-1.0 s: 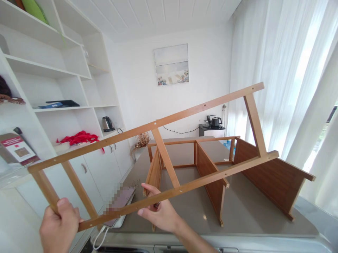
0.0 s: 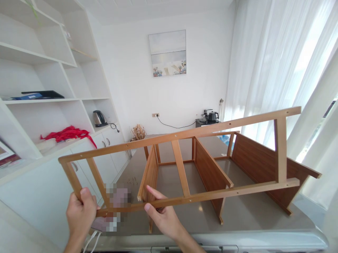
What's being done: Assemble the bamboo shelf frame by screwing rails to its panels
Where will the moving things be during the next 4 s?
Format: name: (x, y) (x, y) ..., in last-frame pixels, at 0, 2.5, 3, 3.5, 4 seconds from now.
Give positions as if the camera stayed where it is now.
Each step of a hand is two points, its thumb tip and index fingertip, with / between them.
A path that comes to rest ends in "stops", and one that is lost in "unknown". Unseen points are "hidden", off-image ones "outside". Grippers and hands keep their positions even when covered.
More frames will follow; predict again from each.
ladder-shaped bamboo side frame: (181, 169) (223, 210) (222, 209) (222, 204) (223, 199)
left hand: (90, 188)/(88, 197) (127, 216)/(123, 224) (129, 218)/(124, 228) unknown
right hand: (147, 206)/(148, 188) (222, 227)/(219, 241) (221, 229)/(217, 237) (228, 221)/(232, 214) (220, 198)/(228, 211)

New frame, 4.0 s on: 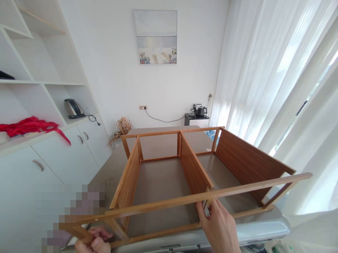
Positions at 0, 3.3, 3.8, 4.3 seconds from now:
ladder-shaped bamboo side frame: (203, 200) hidden (200, 195) (203, 192)

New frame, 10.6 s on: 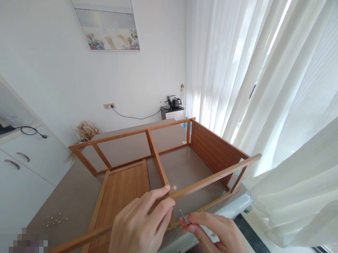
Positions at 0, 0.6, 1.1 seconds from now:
small metal hex key: (184, 217) (177, 215) (178, 213)
right hand: (188, 230)/(183, 226) (188, 223)/(180, 217) (197, 227)/(184, 213)

